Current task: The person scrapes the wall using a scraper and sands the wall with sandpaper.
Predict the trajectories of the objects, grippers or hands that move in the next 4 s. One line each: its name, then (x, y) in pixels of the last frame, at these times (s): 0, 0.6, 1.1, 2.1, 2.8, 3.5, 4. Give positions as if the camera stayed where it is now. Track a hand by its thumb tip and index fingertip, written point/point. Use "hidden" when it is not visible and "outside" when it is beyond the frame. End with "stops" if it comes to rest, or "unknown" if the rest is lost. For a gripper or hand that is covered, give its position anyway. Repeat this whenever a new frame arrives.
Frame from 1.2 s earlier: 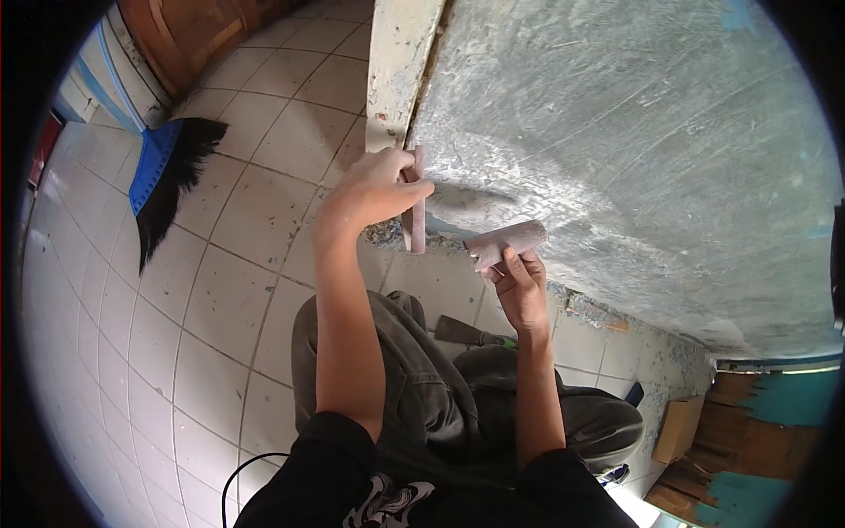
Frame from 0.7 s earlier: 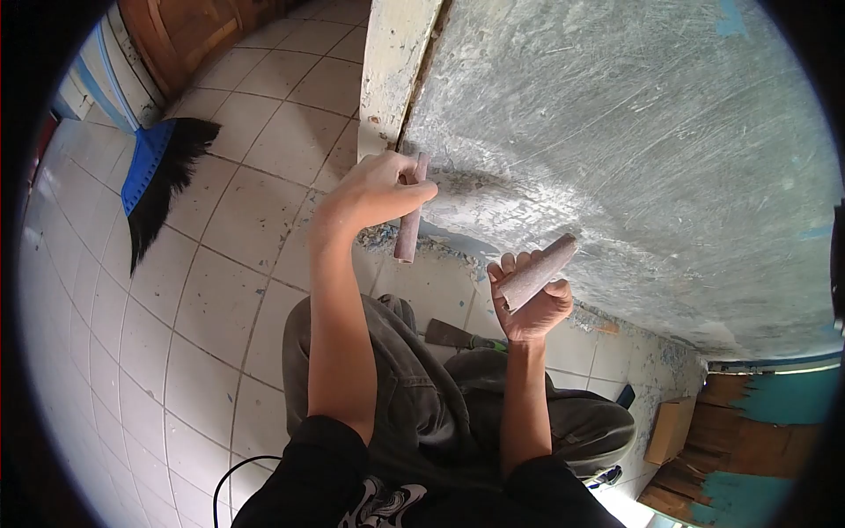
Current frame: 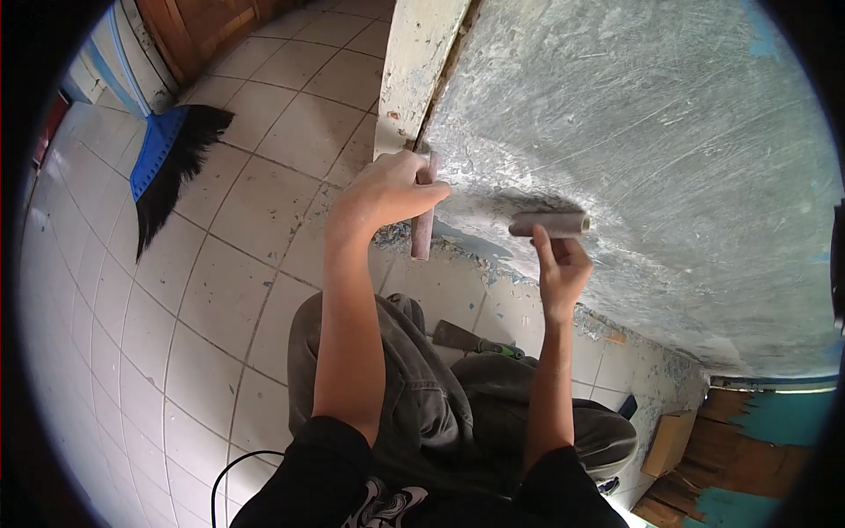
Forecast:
narrow rolled sandpaper: (424, 211) (425, 210) (414, 209) (439, 251) (488, 336) stops
wide rolled sandpaper: (549, 224) (531, 219) (511, 223) (505, 229) (577, 293) (609, 268) (536, 214)
left hand: (437, 191)/(420, 196) (440, 189)/(423, 194) (433, 185)/(409, 204) (446, 257)/(437, 237) (511, 327)/(512, 319) (617, 283)/(615, 258) (535, 237)/(570, 233)
right hand: (539, 230)/(538, 228) (521, 220)/(520, 227) (504, 226)/(506, 225) (504, 234)/(507, 235) (604, 304)/(588, 270) (584, 294)/(567, 286) (551, 294)/(534, 293)

